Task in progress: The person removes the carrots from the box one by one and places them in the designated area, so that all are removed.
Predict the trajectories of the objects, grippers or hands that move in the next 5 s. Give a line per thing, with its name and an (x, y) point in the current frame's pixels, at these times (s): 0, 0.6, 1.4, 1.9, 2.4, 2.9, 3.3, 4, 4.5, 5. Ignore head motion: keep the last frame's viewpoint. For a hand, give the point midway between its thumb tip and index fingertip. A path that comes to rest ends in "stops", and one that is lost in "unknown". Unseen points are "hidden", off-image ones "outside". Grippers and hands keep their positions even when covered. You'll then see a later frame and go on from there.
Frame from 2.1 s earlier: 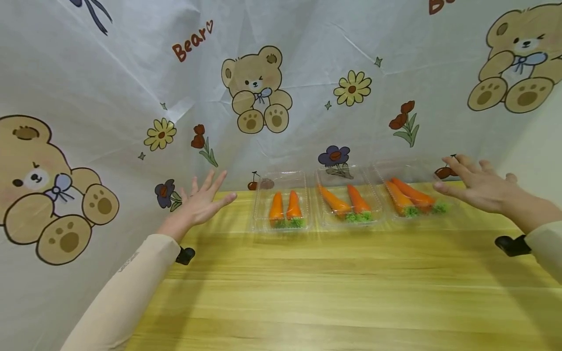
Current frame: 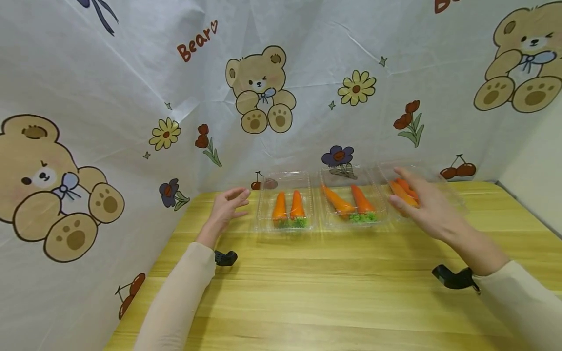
clear plastic clamshell box: (286, 204) (286, 204) (286, 204) (286, 204) (284, 204) (282, 207) (281, 208) (278, 211) (278, 213) (276, 214)
orange carrot with green top: (298, 207) (298, 207) (298, 207) (298, 207) (294, 206) (292, 208) (290, 209) (288, 210) (286, 211) (283, 213)
left hand: (250, 190) (257, 192) (261, 196) (261, 198) (259, 201) (257, 204) (256, 208) (255, 214) (254, 218) (250, 217)
right hand: (398, 182) (377, 187) (337, 208) (319, 219) (306, 228) (302, 230) (302, 232) (298, 236) (285, 242) (286, 244)

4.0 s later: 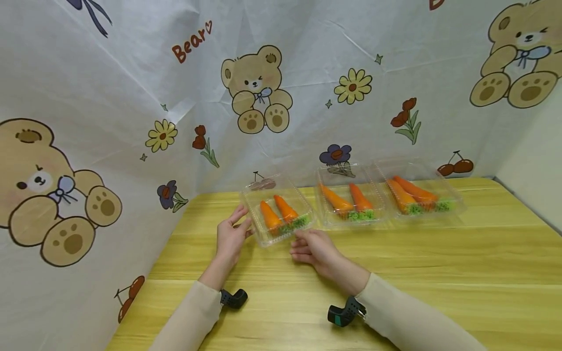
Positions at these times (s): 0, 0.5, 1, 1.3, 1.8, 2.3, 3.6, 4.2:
clear plastic clamshell box: (277, 211) (276, 213) (274, 214) (272, 217) (269, 220) (264, 224) (258, 223) (257, 225)
orange carrot with green top: (286, 210) (285, 211) (282, 212) (280, 214) (276, 218) (270, 220) (261, 221) (260, 222)
left hand: (253, 214) (253, 218) (248, 217) (243, 218) (231, 220) (223, 222) (220, 235) (219, 238)
right hand: (297, 236) (284, 241) (284, 243) (287, 246) (291, 247) (295, 247) (298, 232) (301, 236)

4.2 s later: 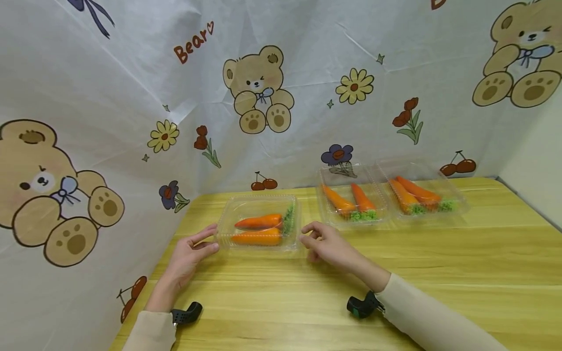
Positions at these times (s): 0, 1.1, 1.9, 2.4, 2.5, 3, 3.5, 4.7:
right hand: (303, 237) (299, 252) (298, 248) (297, 246) (297, 246) (298, 244) (297, 243) (296, 237)

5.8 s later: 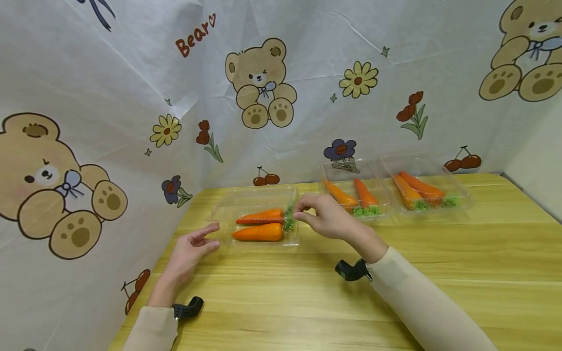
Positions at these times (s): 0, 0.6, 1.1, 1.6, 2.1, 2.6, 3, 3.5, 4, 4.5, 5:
clear plastic clamshell box: (259, 216) (258, 214) (259, 210) (261, 206) stops
right hand: (297, 218) (294, 193) (296, 172) (300, 158) (303, 153) (306, 158) (304, 164) (302, 166) (298, 167) (279, 179) (268, 194)

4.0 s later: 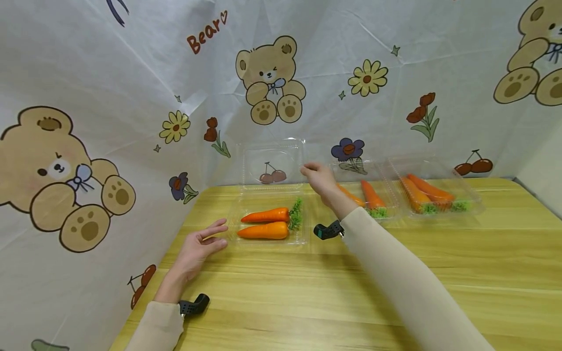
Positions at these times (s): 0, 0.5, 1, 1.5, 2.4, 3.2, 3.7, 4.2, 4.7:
orange carrot with green top: (268, 215) (268, 215) (268, 215) (268, 215) (268, 215) (268, 220) (267, 218) (265, 210) (263, 203)
right hand: (306, 166) (286, 178) (275, 193) (275, 203) (274, 209) (273, 220) (272, 219) (271, 212) (269, 205)

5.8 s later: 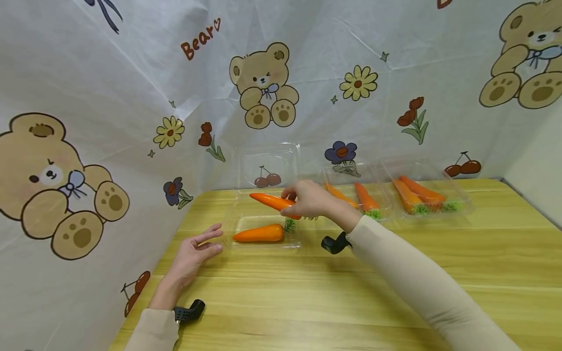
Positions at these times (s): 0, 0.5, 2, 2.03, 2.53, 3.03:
orange carrot with green top: (278, 204) (295, 209) (363, 219) (366, 219) (391, 216) (428, 207)
right hand: (285, 208) (303, 213) (369, 223) (371, 223) (396, 219) (432, 210)

